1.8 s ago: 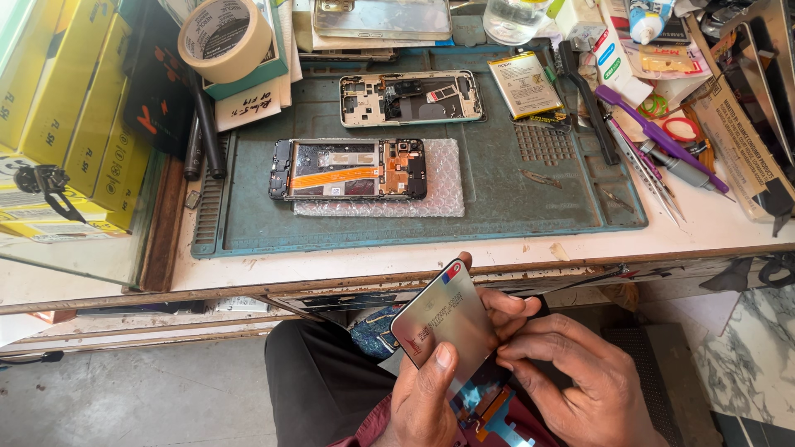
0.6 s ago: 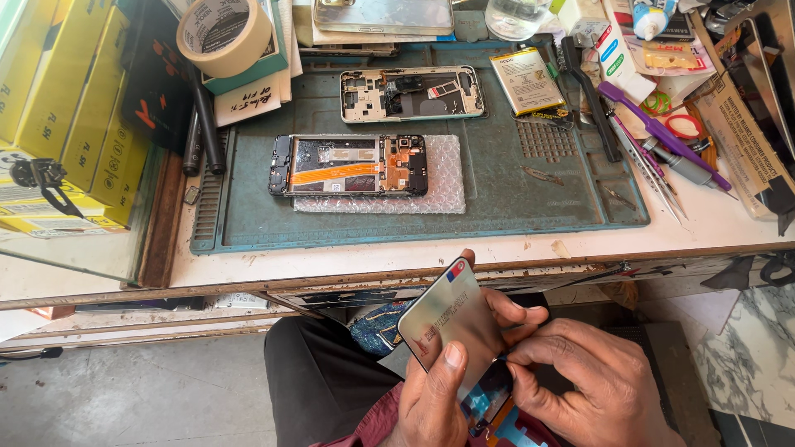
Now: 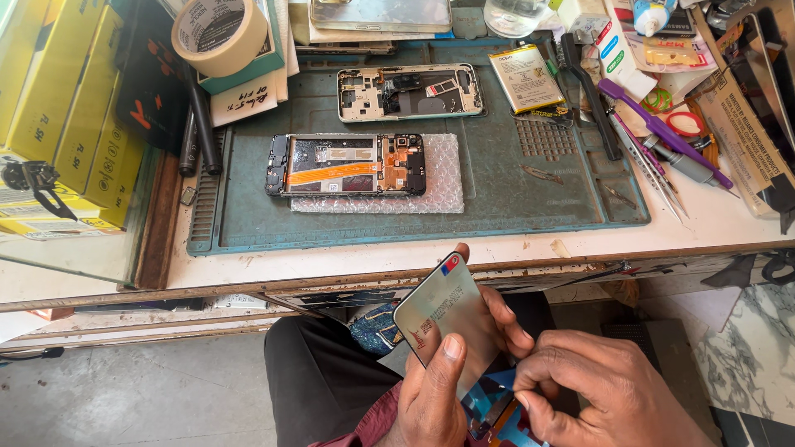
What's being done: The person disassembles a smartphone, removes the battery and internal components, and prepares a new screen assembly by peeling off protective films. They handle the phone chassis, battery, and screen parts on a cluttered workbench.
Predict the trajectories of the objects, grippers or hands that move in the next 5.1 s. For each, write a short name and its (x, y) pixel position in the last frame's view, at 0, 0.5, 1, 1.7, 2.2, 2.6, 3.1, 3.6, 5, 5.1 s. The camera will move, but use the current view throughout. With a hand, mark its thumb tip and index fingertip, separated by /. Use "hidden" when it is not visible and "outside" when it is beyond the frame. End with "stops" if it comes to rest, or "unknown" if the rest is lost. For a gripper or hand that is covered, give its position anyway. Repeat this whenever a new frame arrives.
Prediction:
silver-backed phone screen assembly: (456, 338) (472, 337) (476, 338) (480, 341) (480, 345) (475, 345) (472, 345) (466, 341) (450, 335) (451, 335)
blue protective film: (489, 395) (504, 410) (501, 406) (507, 418) (517, 437) (527, 442) (544, 442) (556, 433) (608, 191) (605, 193)
left hand: (454, 332)/(458, 254) (467, 330)/(479, 259) (470, 328)/(476, 260) (469, 323)/(515, 310) (462, 312)/(526, 315) (454, 312)/(482, 256) (449, 313)/(484, 250) (430, 296)/(469, 240) (436, 319)/(446, 246) (438, 320)/(448, 250)
right hand: (520, 398)/(533, 384) (542, 430)/(555, 410) (542, 412)/(535, 383) (533, 429)/(529, 415) (550, 438)/(542, 433) outside/(555, 442) outside/(566, 436) (577, 425)/(569, 411) (619, 198)/(644, 154) (628, 205)/(657, 163)

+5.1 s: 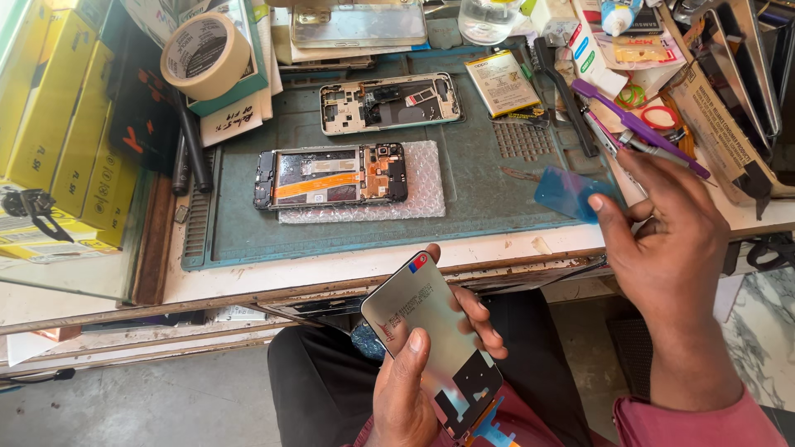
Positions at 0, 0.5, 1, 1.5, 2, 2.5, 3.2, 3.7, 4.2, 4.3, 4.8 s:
silver-backed phone screen assembly: (434, 340) (454, 351) (471, 345) (477, 345) (513, 328) (522, 313) (523, 308) (527, 309) (514, 335) (507, 339) (498, 329)
blue protective film: (573, 194) (579, 214) stops
left hand: (418, 327)/(430, 257) (434, 336)/(477, 274) (435, 359)/(505, 292) (527, 399)/(539, 333) (507, 408)/(503, 327) (481, 339)/(491, 350) (482, 344)/(492, 343) (485, 341)/(491, 343) (499, 398)/(510, 329) (519, 400)/(526, 327) (535, 375)/(545, 331)
right hand: (601, 203)/(624, 161) (512, 403)/(503, 388) (514, 389)/(507, 393) (526, 386)/(512, 383) (548, 366)/(526, 361) (551, 349)/(527, 341) (552, 344)/(530, 335) (555, 345)/(528, 329) (550, 366)/(526, 350) (546, 369)/(525, 360) (543, 361)/(524, 324)

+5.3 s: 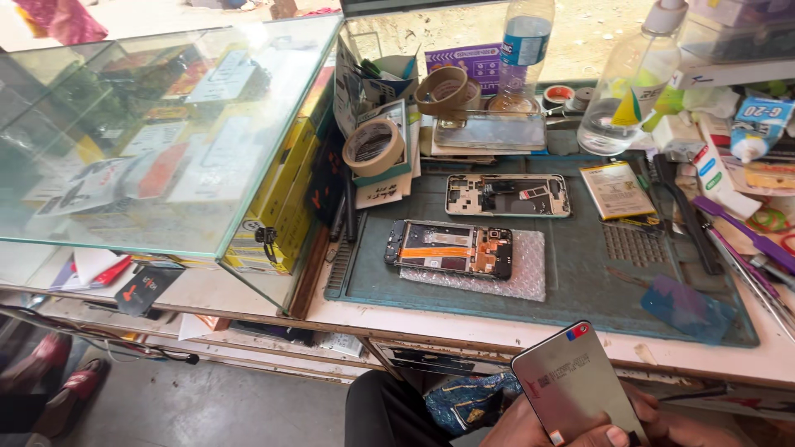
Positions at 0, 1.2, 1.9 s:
silver-backed phone screen assembly: (579, 396) (576, 386) (567, 378)
left hand: (627, 436)/(633, 421) (620, 424)/(623, 394) (613, 405)/(624, 391)
right hand: (637, 446)/(608, 393) (636, 420)/(610, 380) (638, 412)/(613, 377)

